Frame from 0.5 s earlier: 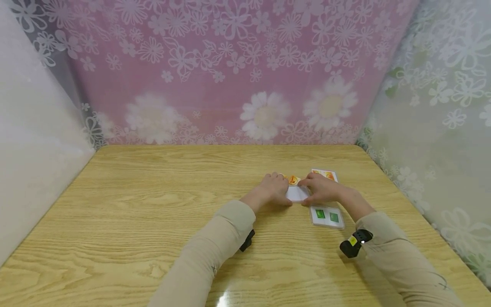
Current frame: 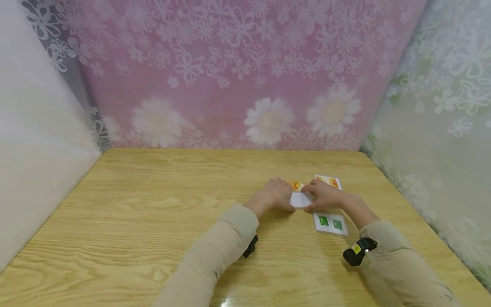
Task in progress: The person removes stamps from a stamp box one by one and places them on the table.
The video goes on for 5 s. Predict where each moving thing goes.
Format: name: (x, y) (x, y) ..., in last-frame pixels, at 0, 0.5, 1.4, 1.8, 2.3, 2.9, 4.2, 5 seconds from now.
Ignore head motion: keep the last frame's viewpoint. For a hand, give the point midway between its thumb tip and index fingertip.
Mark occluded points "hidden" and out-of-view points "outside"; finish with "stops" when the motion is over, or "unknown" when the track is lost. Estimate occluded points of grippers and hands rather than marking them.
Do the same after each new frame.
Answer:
white stamp box base: (328, 182) (328, 182) (329, 182) (329, 183) (327, 182) (324, 186) (323, 192) (324, 192)
orange and yellow stamp: (321, 179) (321, 179) (321, 181) (321, 182) (321, 181) (320, 185) (320, 191) (321, 192)
left hand: (296, 201) (296, 201) (311, 187) (316, 186) (323, 190) stops
right hand: (307, 201) (307, 201) (332, 180) (338, 179) (335, 181) (332, 186) stops

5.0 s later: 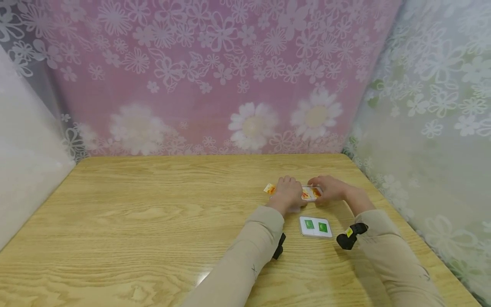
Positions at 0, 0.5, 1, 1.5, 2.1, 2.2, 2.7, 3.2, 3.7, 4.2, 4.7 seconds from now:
clear plastic box lid: (308, 193) (310, 193) (317, 188) (337, 194) (338, 203) (338, 204) (336, 209) stops
right hand: (316, 193) (316, 193) (322, 188) (338, 195) (342, 203) (342, 204) (342, 210) (338, 213) (334, 205) (334, 189) (326, 186)

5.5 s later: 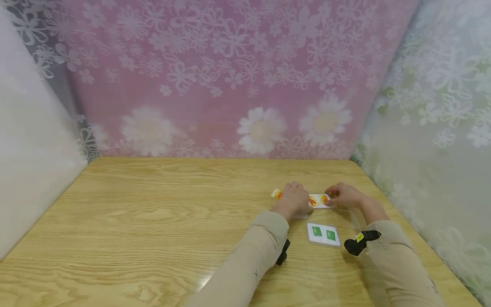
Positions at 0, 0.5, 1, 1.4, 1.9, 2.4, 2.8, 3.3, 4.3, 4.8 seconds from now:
orange and yellow stamp: (325, 200) (325, 200) (325, 200) (324, 198) (325, 197) (325, 197) (325, 197) (325, 196) (320, 186) (309, 186)
right hand: (329, 198) (327, 198) (328, 198) (327, 197) (328, 196) (327, 196) (328, 195) (331, 194) (328, 182) (316, 183)

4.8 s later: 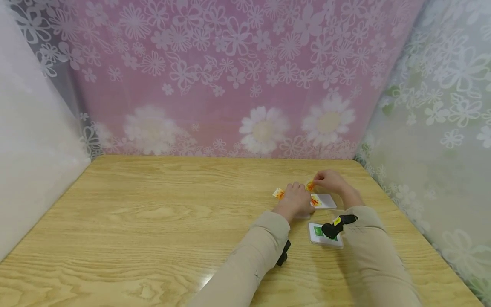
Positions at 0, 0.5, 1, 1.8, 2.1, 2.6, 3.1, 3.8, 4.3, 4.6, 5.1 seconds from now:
right hand: (318, 183) (317, 185) (317, 186) (319, 186) (318, 192) (318, 198) (319, 200) (319, 198) stops

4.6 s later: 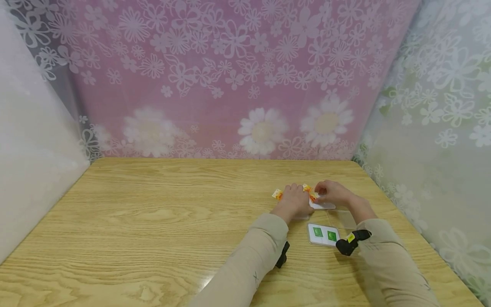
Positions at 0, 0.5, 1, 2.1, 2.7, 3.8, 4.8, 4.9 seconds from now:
orange and yellow stamp: (314, 196) (315, 194) (321, 186) (322, 185) (323, 187) stops
left hand: (314, 205) (314, 205) (313, 204) (314, 205) (313, 205) (329, 206) (337, 224) (337, 224)
right hand: (319, 197) (320, 195) (325, 188) (330, 190) (330, 187) (340, 190) (352, 220) (351, 220)

